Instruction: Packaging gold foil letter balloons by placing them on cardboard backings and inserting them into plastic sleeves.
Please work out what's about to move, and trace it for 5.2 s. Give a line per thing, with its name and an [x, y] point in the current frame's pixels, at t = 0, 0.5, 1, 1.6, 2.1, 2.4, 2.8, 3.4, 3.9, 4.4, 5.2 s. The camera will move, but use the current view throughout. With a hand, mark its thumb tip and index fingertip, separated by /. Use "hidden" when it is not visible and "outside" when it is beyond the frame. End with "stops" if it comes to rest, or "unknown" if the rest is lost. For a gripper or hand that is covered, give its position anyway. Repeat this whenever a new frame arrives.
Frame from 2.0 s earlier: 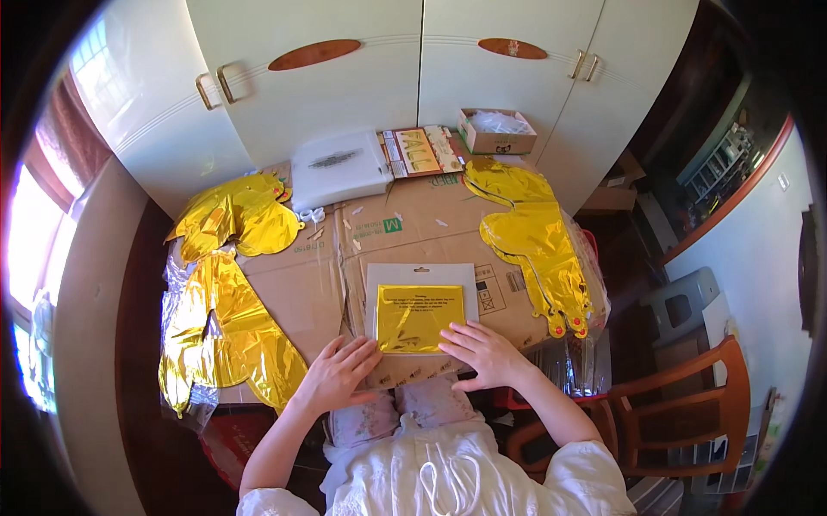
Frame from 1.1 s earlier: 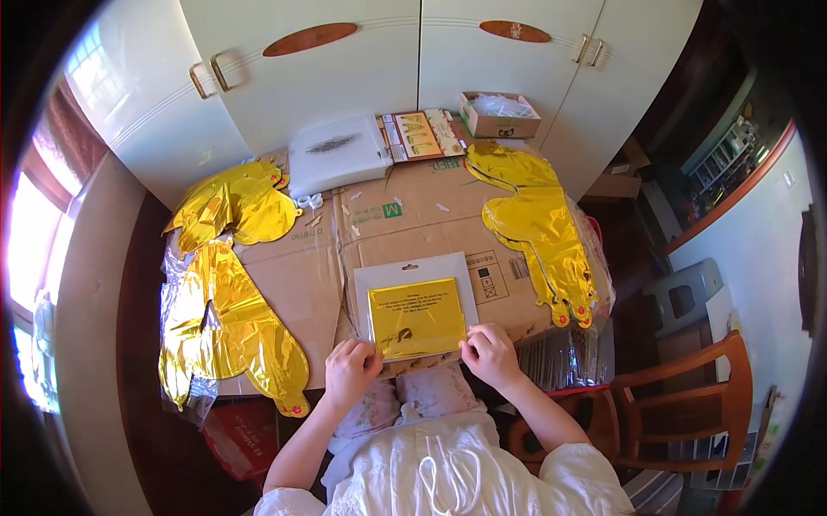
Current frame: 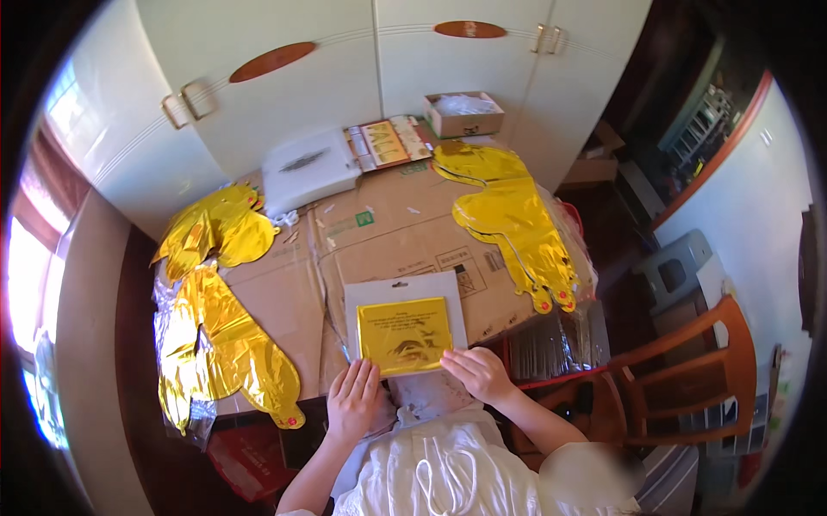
packaged gold balloon in plastic sleeve: [404, 329] [464, 400] [537, 351] hidden hidden hidden hidden hidden hidden hidden hidden
gold foil letter A balloon: [220, 335] [220, 335] [220, 335] [220, 335] [220, 335] [220, 335] [223, 344] [221, 351] [219, 332] [315, 237] [390, 278]
left hand: [378, 388]/[373, 367] [409, 411]/[414, 408] [445, 410]/[458, 400] [411, 415]/[418, 403] [226, 406]/[211, 394] [191, 426]/[174, 423] [193, 432]/[179, 430] [186, 424]/[177, 419] [204, 402]/[187, 388] [202, 402]/[187, 388] [365, 322]/[347, 283]
right hand: [455, 371]/[445, 361] [512, 394]/[514, 365] [553, 376]/[554, 368] [514, 368]/[521, 366] [289, 397]/[276, 375] [197, 411]/[184, 395] [193, 417]/[195, 413] [184, 406]/[185, 401] [175, 352]/[180, 339] [408, 195]/[408, 187] [497, 306]/[523, 280]

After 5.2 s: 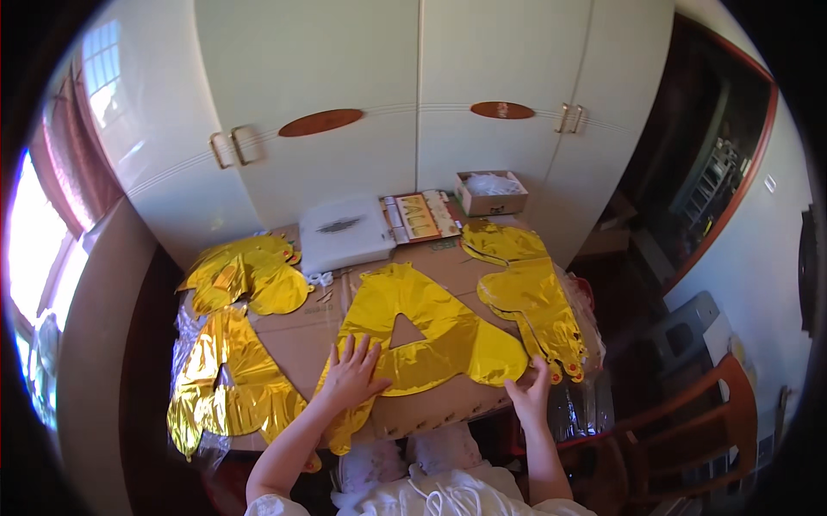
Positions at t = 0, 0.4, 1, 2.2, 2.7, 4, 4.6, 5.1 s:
gold foil letter L balloon: [530, 290] [530, 290] [530, 290] [532, 284] [525, 297] [599, 222] [594, 250] [489, 281]
left hand: [389, 383]/[375, 345] [380, 377]/[376, 338] [472, 314]/[474, 299] [484, 310]/[488, 291] [498, 311]/[498, 297] [516, 318]/[520, 298] [510, 285]/[499, 231] [395, 333]/[393, 306]
right hand: [513, 378]/[538, 354] [502, 311]/[507, 298] [482, 271]/[486, 254] [501, 312]/[505, 307] [515, 289]/[516, 292] [636, 208]/[636, 208] [598, 234]/[593, 224] [520, 243]/[506, 235]

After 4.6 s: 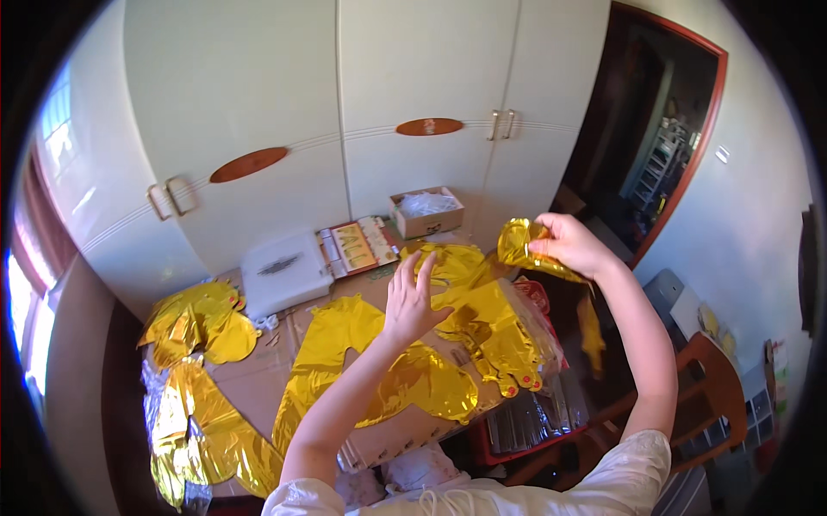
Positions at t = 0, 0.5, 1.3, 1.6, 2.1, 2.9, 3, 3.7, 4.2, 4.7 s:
gold foil letter L balloon: [530, 258] [419, 311] [351, 370] [329, 374] [368, 395] [362, 387] stops
left hand: [447, 306]/[426, 255] [337, 372]/[332, 344] [298, 427]/[304, 403] [334, 451]/[343, 439] [394, 475]/[396, 466] [360, 472]/[362, 471] [359, 474]/[359, 472] [363, 470]/[364, 467] [353, 469]/[354, 468] [347, 465]/[347, 460]
right hand: [529, 244]/[523, 234] [440, 271]/[426, 264] [359, 325]/[354, 320] [298, 326]/[282, 315] [368, 371]/[364, 351] [365, 332]/[371, 302] [365, 332]/[371, 303] [375, 336]/[378, 313] [368, 329]/[378, 298] [372, 326]/[380, 298]

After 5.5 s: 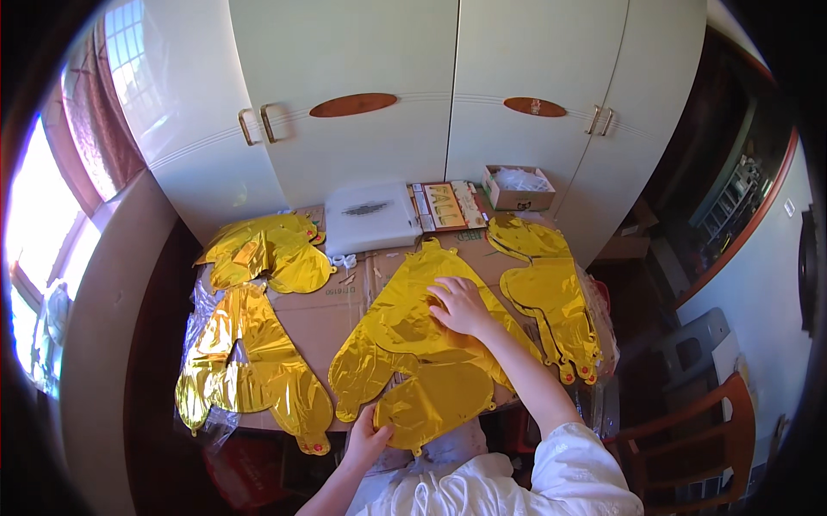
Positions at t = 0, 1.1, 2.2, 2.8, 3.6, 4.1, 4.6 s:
gold foil letter L balloon: [433, 342] [427, 339] [430, 348] [432, 336] [484, 317] [639, 157] [600, 244]
gold foil letter L balloon: hidden hidden hidden hidden [411, 365] [421, 374] [433, 359]
left hand: [393, 422]/[386, 404] [283, 286]/[279, 280] [306, 307]/[299, 299] [398, 409]/[401, 375] [350, 377]/[354, 369] [339, 410]/[350, 402] [367, 432]/[371, 425]
right hand: [434, 307]/[433, 287] [405, 336]/[402, 316] [417, 434]/[396, 403] [450, 404]/[453, 397] [521, 292]/[518, 298] [693, 122]/[695, 125] [573, 268]/[570, 264]

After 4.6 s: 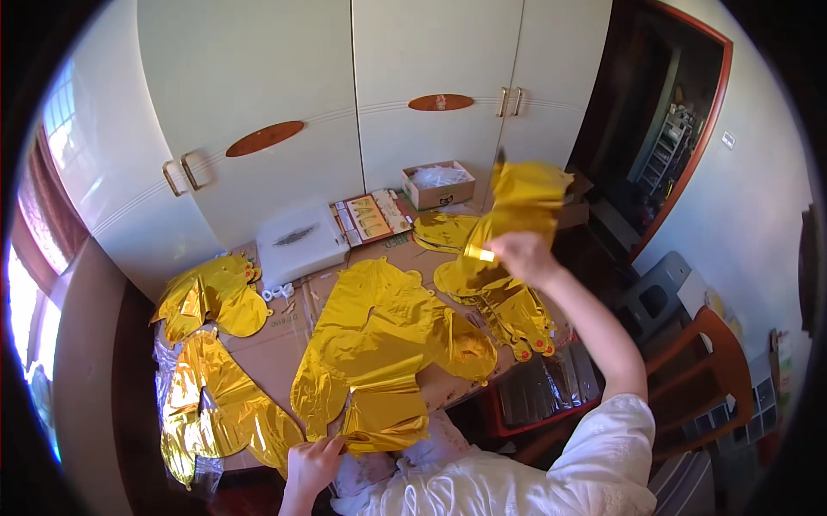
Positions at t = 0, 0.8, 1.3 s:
gold foil letter L balloon: [519, 219] [449, 343] [441, 336]
left hand: [340, 450]/[341, 443] [409, 348]/[396, 313] [389, 346]/[373, 313]
right hand: [497, 249]/[492, 246] [522, 333]/[515, 320] [439, 368]/[433, 342]

